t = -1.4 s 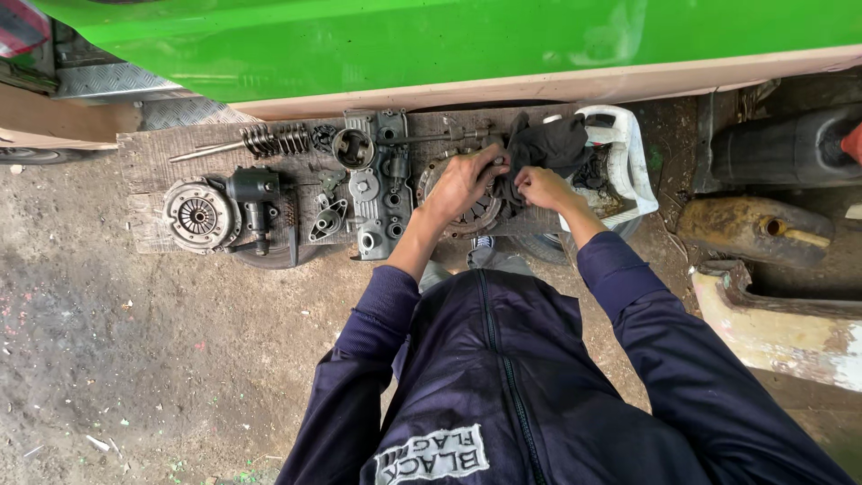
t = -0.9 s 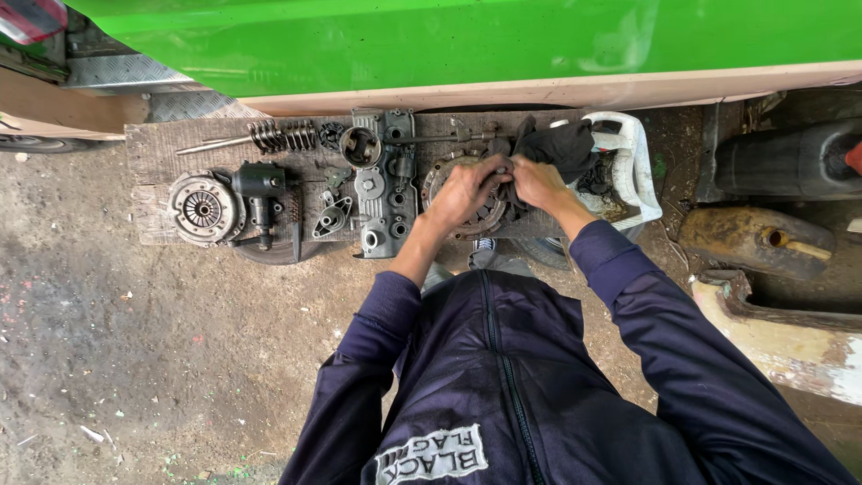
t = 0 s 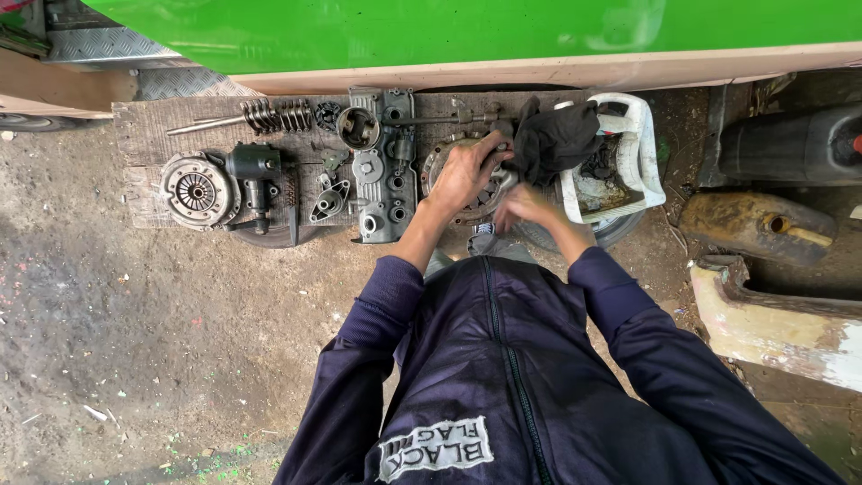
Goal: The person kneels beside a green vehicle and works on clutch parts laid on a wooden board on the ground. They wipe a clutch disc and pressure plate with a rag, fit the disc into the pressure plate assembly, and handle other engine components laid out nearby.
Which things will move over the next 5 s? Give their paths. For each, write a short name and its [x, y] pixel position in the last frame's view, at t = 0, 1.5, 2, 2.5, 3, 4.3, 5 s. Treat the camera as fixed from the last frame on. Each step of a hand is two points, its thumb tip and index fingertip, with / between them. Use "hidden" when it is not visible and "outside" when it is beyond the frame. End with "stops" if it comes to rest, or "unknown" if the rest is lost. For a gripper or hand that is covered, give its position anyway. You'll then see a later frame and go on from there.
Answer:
steel selector rod: [502, 175] [501, 170] [496, 158] [496, 161] [497, 163] [441, 130] [239, 165]
left hand: [503, 156]/[504, 137] [504, 151]/[503, 136] [497, 152]/[497, 136] [494, 150]/[492, 136] [495, 183]/[502, 168] [466, 115]/[444, 122] [154, 155]/[147, 165]
right hand: [494, 207]/[486, 216] [504, 218]/[493, 228] [508, 179]/[502, 142] [515, 179]/[517, 175] [502, 170]/[503, 137] [471, 161]/[476, 124] [278, 166]/[267, 150]

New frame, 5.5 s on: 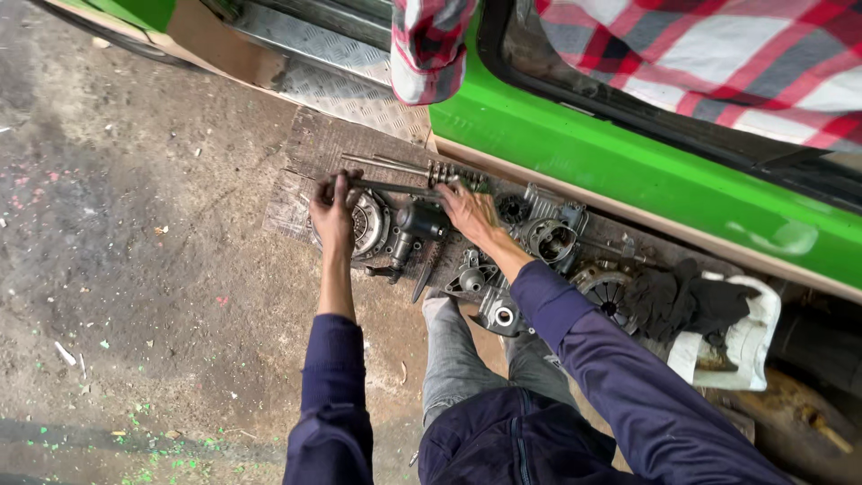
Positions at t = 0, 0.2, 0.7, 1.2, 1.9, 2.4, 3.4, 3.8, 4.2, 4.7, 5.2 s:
dark cloth rag: [687, 303] [687, 303] [687, 303] [687, 303] [687, 303] [687, 303] [687, 303] [687, 303] [687, 303] [687, 303] [674, 291]
steel selector rod: [392, 187] [396, 178] [396, 174] [400, 180] [401, 170] stops
steel rod with shift fork: [603, 248] [603, 248] [603, 248] [603, 248] [603, 248] [591, 244] [644, 260] [691, 288] [702, 308] [728, 312] outside
left hand: [342, 172]/[344, 168] [346, 149]/[347, 148] [359, 138]/[359, 144] [362, 144]/[349, 150] [431, 190]/[433, 181] [497, 267]/[486, 249] [630, 262]/[615, 254] [692, 277]/[675, 256] [706, 303]/[708, 287] [817, 328]/[821, 306] outside
right hand: [439, 198]/[431, 176] [451, 190]/[438, 165] [448, 179]/[434, 160] [454, 226]/[442, 191] [538, 303]/[539, 291] [578, 255]/[582, 235] [617, 262]/[613, 239] [659, 272]/[663, 249] [663, 291]/[671, 271] [638, 291]/[653, 286] [681, 307]/[668, 308]

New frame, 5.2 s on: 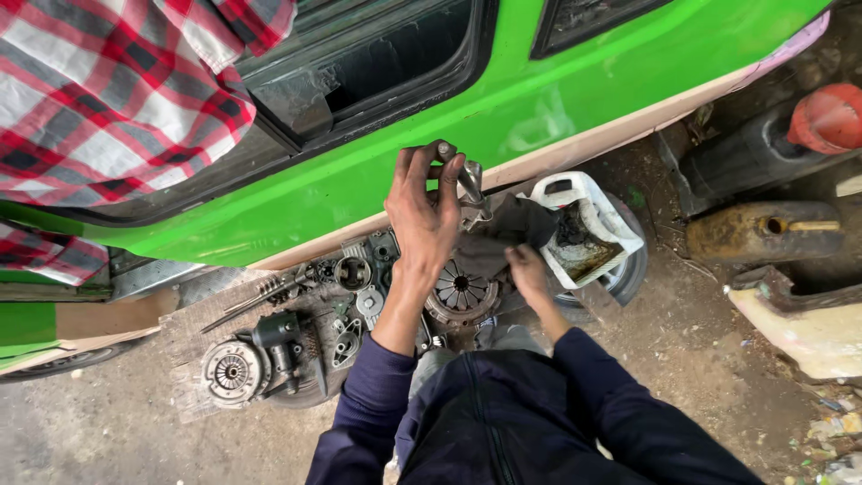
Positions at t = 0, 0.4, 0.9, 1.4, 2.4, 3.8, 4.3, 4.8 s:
dark cloth rag: [505, 232] [530, 221] [519, 226] [515, 226] [494, 239] [506, 235] [497, 238] [504, 234]
steel rod with shift fork: [469, 189] [478, 211] [476, 226] [476, 236] [430, 256] [440, 258] stops
left hand: [456, 157]/[442, 141] [476, 187]/[466, 173] [473, 219]/[463, 212] [477, 238]/[469, 228] [418, 252]/[408, 254] stops
right hand: [503, 240]/[508, 248] [557, 226]/[563, 212] [487, 236]/[489, 227] [494, 239]/[493, 225] [436, 270]/[435, 245] [465, 274]/[470, 251] [461, 265]/[462, 251] [488, 285]/[486, 259]

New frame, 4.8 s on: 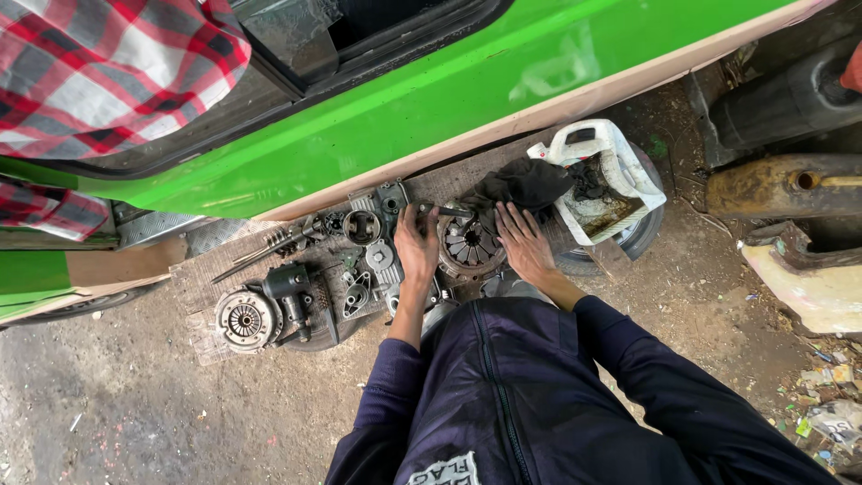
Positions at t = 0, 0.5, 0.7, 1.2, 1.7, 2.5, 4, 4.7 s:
steel rod with shift fork: [455, 212] [455, 214] [459, 214] [492, 203] [503, 208] [477, 205] [486, 214] [475, 210]
left hand: [434, 211]/[419, 208] [437, 212]/[414, 207] [447, 216]/[435, 219] [502, 201]/[487, 191] [513, 206]/[500, 197] [482, 200]/[466, 197] [480, 209]/[468, 206] [470, 214]/[460, 210]
right hand: [499, 240]/[499, 213] [500, 234]/[502, 203] [500, 231]/[504, 207] [482, 225]/[484, 224] [479, 215]/[479, 228] [487, 232]/[502, 223] [498, 204]/[504, 201] [494, 211]/[500, 210]

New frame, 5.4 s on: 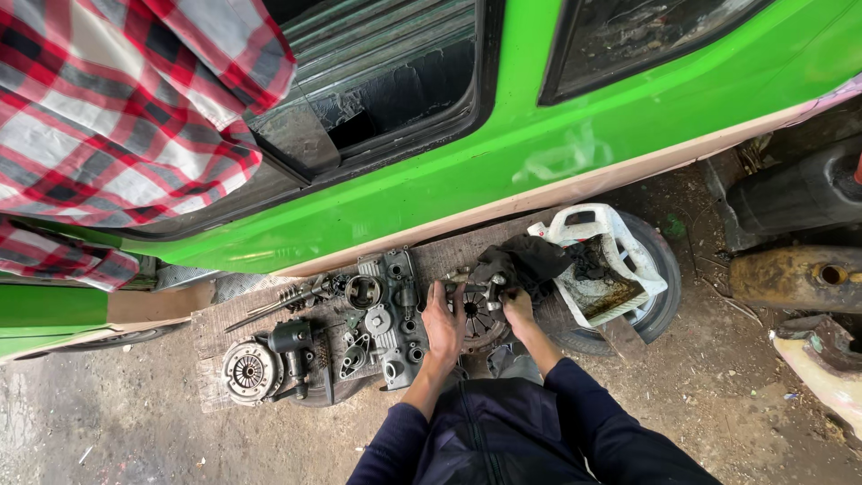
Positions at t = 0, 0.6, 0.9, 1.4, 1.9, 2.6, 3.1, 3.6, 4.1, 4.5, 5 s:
steel rod with shift fork: [473, 287] [465, 284] [465, 282] [469, 288] [465, 293] [443, 289] [442, 292] [452, 292] [442, 316] [443, 320] [467, 298]
left hand: [458, 287]/[444, 285] [447, 279]/[441, 282] [447, 279]/[437, 285] [448, 286]/[440, 291] [440, 294]/[433, 293] [437, 290]/[427, 291] [428, 286]/[418, 286] [433, 285]/[421, 290] [396, 325]/[396, 330] [399, 332]/[397, 341] [468, 297]/[458, 289]
right hand: [496, 288]/[495, 285] [486, 301]/[484, 299] [507, 302]/[501, 299] [491, 284]/[495, 280] [492, 279]/[486, 272] [452, 297]/[444, 282] [458, 297]/[449, 280] [480, 298]/[476, 286] [528, 290]/[524, 284] [509, 299]/[506, 295] [575, 268]/[579, 267]

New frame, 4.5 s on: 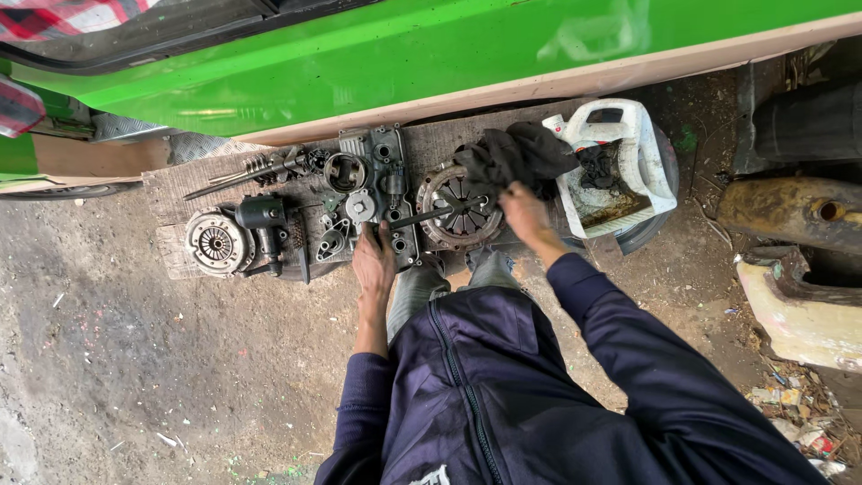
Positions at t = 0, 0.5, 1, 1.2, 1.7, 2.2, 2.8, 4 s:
dark cloth rag: [515, 159] [538, 168] [523, 159] [513, 166] [515, 168] [518, 167] [543, 173] [528, 165]
steel rod with shift fork: [431, 214] [466, 195] [420, 191] [402, 201] [400, 218] [402, 217] [445, 179] [479, 216]
left hand: [382, 222]/[379, 230] [467, 195]/[456, 184] [372, 187]/[365, 194] [355, 203]/[349, 201] [348, 229]/[349, 235] [350, 229]/[350, 235] [425, 185]/[440, 170] [425, 243]/[463, 232]
right hand: [504, 199]/[501, 194] [584, 174]/[588, 173] [518, 181]/[521, 175] [459, 200]/[461, 173] [459, 213]/[459, 178] [462, 205]/[458, 176] [590, 190]/[589, 185] [541, 197]/[553, 191]

